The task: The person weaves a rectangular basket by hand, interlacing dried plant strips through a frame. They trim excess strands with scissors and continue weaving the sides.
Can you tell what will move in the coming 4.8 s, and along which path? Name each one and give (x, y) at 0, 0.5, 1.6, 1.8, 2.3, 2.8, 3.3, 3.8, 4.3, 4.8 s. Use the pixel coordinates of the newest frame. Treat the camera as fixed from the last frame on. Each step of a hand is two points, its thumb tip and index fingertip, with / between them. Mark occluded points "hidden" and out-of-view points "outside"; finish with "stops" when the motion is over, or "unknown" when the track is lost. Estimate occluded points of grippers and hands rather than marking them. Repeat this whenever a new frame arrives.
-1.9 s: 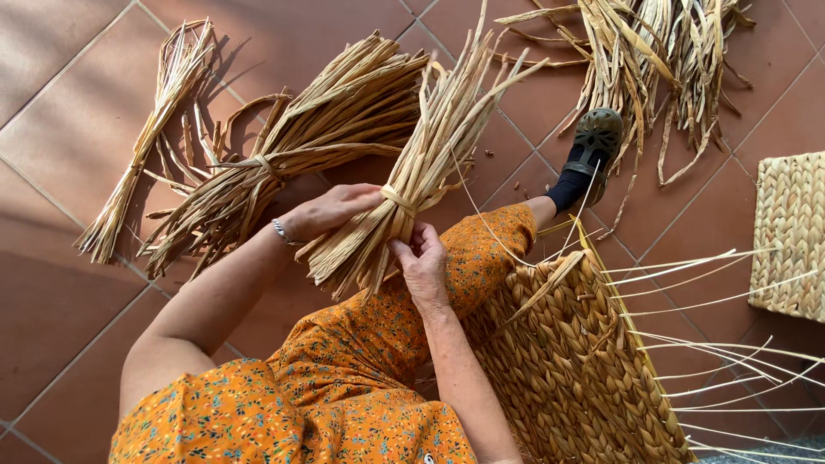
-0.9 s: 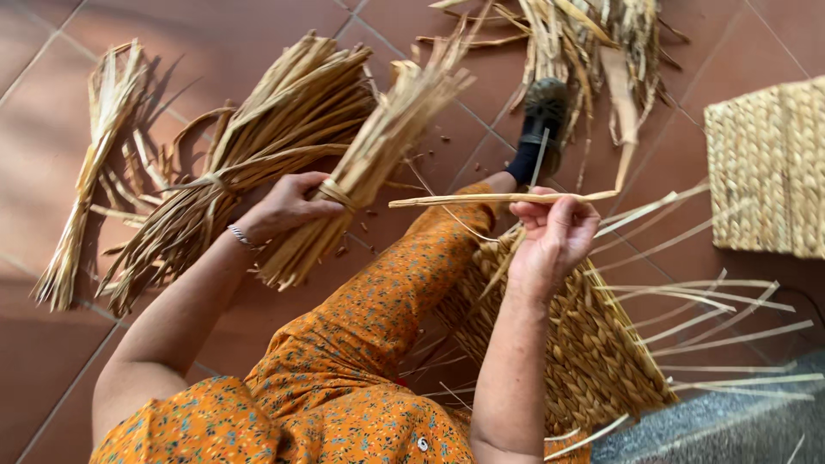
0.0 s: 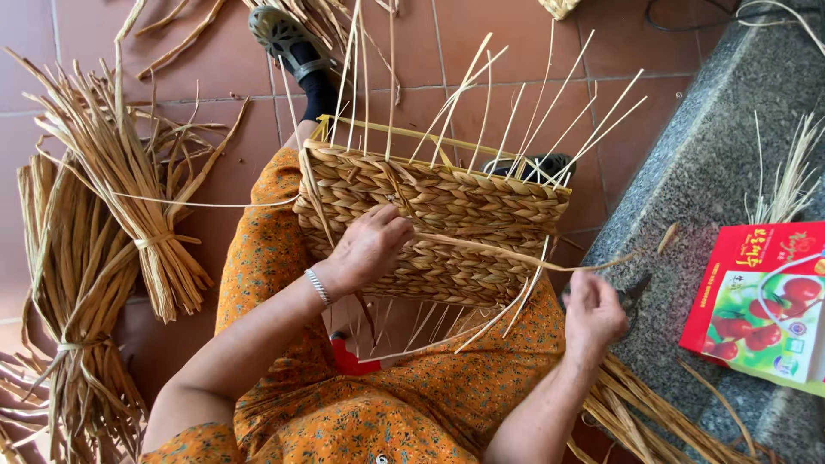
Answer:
single dried plant strip: (528, 260) (496, 233) (488, 221) (488, 222) (515, 202) (453, 185) (447, 179) hidden hidden hidden
left hand: (410, 243)/(407, 235) (385, 186)/(383, 166) (386, 157)/(385, 128) (385, 165)/(398, 142) (397, 180)/(412, 161) (401, 171)/(406, 169) (415, 170)/(411, 162) (385, 180)/(398, 165) (402, 183)/(402, 168) (395, 172)/(391, 168)
right hand: (581, 276)/(583, 275) (435, 200)/(438, 199) (394, 198)/(417, 194) (409, 200)/(420, 199) (430, 181)/(438, 180) (453, 165)/(458, 170) (467, 174)/(463, 181) (420, 169)/(430, 166) (419, 173)/(430, 172) (408, 174)/(425, 178)

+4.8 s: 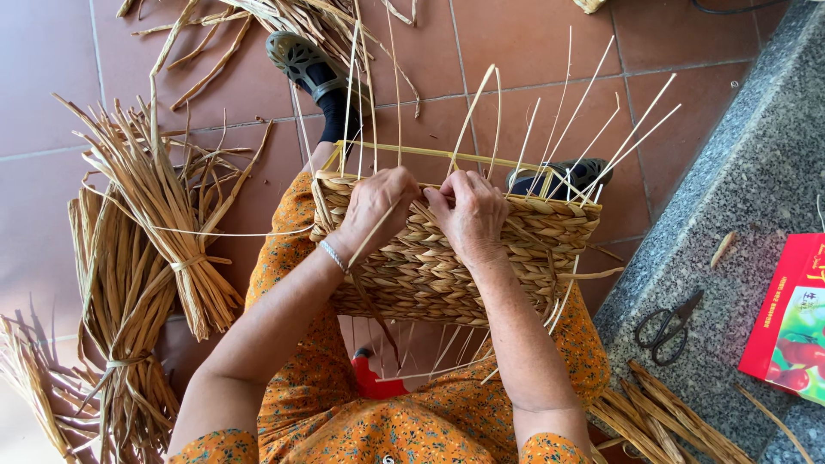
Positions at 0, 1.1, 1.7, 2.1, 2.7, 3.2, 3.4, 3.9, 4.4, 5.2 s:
left hand: (416, 190)/(411, 187) (417, 188)/(431, 163) (440, 212)/(448, 189) (437, 194)/(436, 183) (436, 177)/(429, 173) (436, 165)/(433, 169) (434, 169)/(434, 168) (435, 182)/(437, 181) (434, 192)/(440, 191) (419, 204)/(442, 198)
right hand: (429, 191)/(447, 195) (457, 226)/(467, 222) (474, 189)/(488, 188) (472, 195)/(485, 189) (456, 196)/(472, 201) (453, 206)/(469, 216) (470, 216)/(480, 218) (528, 240)/(541, 239) (497, 316)/(505, 308) (567, 275)/(565, 270)

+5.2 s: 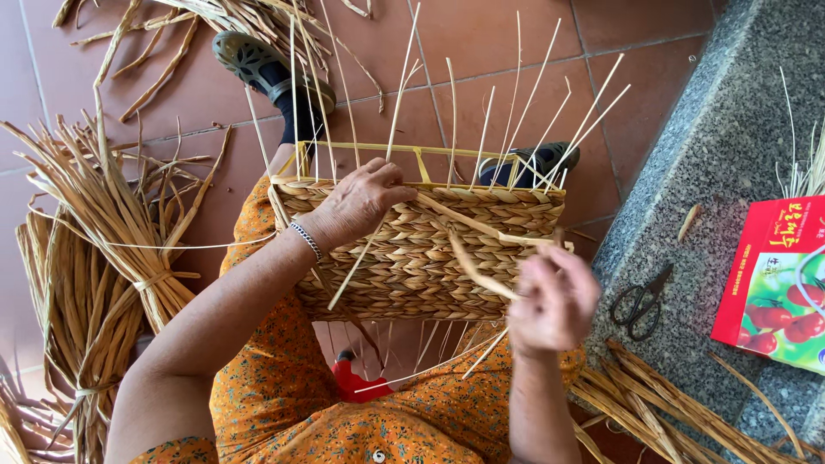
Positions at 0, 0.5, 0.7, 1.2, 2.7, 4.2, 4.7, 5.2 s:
left hand: (389, 202)/(412, 194) (394, 185)/(411, 169) (414, 151)/(422, 141) (414, 190)/(420, 186) (420, 195)/(432, 194) (401, 185)/(412, 184) (410, 190)/(418, 173) (423, 183)/(417, 168)
right hand: (537, 262)/(535, 257) (421, 210)/(416, 201) (420, 208)/(417, 203) (421, 217)/(423, 201) (428, 217)/(426, 208) (426, 210)/(431, 201) (437, 198)/(438, 188) (441, 182)/(451, 192)

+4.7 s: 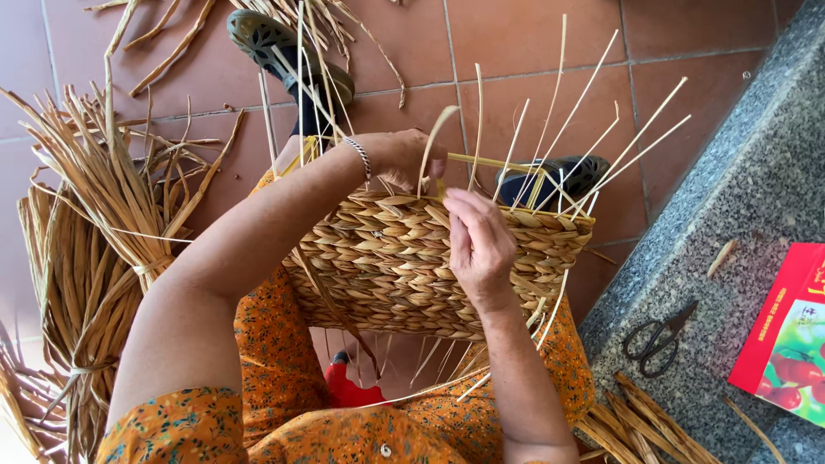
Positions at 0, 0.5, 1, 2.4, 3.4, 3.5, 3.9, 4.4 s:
partly woven rectangular basket: (429, 266) (424, 264) (419, 263) (419, 262) (424, 257) (423, 260) (421, 254) (413, 260)
left hand: (422, 193)/(433, 176) (437, 186)/(431, 170) (472, 203)/(476, 198) (466, 195)/(469, 190) (428, 199)/(426, 191) (429, 198)/(425, 189) (430, 193)/(423, 192) (410, 186)/(416, 171)
right hand: (448, 210)/(450, 200) (455, 190)/(464, 201) (480, 215)/(487, 205) (478, 217)/(484, 197) (470, 255)/(489, 268) (464, 263)/(480, 275) (481, 308)/(479, 292) (584, 252)/(593, 267)

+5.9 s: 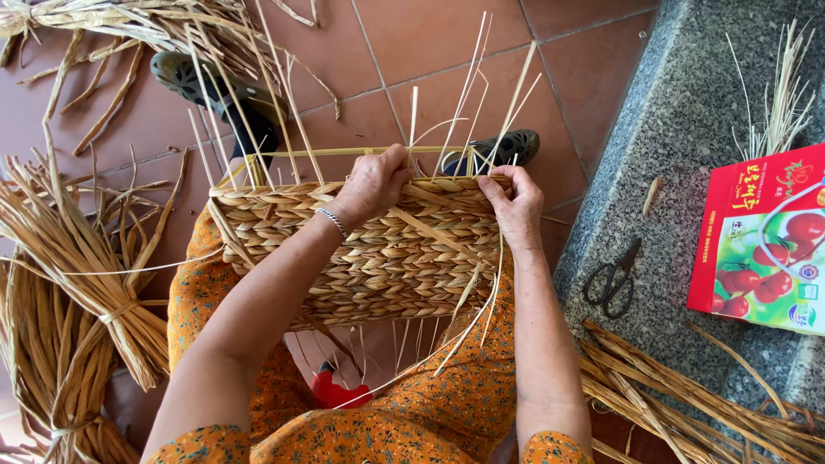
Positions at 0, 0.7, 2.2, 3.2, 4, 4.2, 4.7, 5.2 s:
partly woven rectangular basket: (367, 251) (390, 239) (388, 215) (395, 226) stops
black metal scissors: (614, 281) (614, 281) (618, 271) (427, 214) (363, 171) (355, 170) (350, 174) (412, 195)
left hand: (413, 171)/(401, 169) (227, 212)/(223, 210) (225, 170)/(246, 175) (268, 161)/(258, 152) (318, 157)/(310, 153) (319, 154)/(312, 153) (312, 158)/(305, 160) (362, 152)/(369, 142)
right hand: (481, 179)/(491, 175) (527, 202)/(526, 201) (604, 281)/(632, 277) (440, 221)/(456, 182) (391, 192)/(368, 151) (386, 190)/(360, 151) (372, 190)/(357, 152) (431, 215)/(429, 172)

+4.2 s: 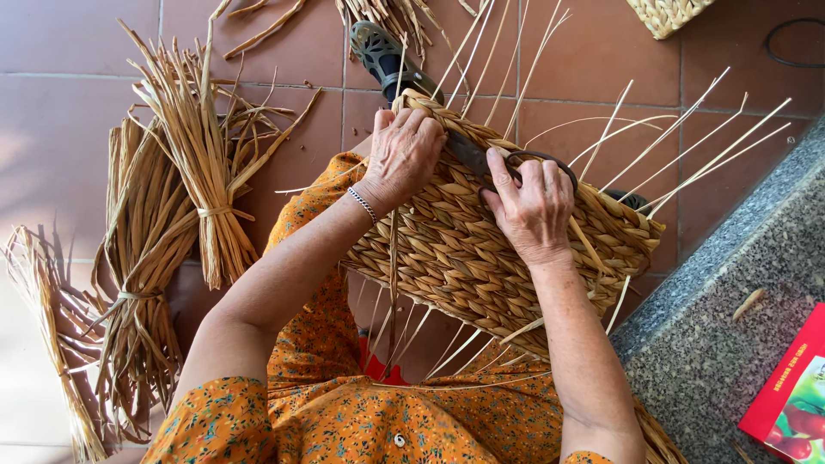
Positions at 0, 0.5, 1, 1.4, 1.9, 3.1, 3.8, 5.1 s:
black metal scissors: (492, 168) (478, 169) (526, 211) (511, 193) (504, 185) (690, 388) (671, 395) (686, 391)
left hand: (442, 137)/(436, 134) (434, 139)/(428, 139) (485, 151)/(497, 145) (483, 131)/(482, 136) (497, 131)/(490, 139) (363, 173)/(360, 164) (358, 205)/(368, 197) (370, 163)/(378, 159)
right hand: (489, 194)/(489, 151) (473, 189)/(480, 149) (520, 234)/(541, 194) (499, 217)/(527, 175) (485, 200)/(512, 160) (673, 383)/(699, 376) (702, 325)/(713, 321) (661, 366)/(688, 372)

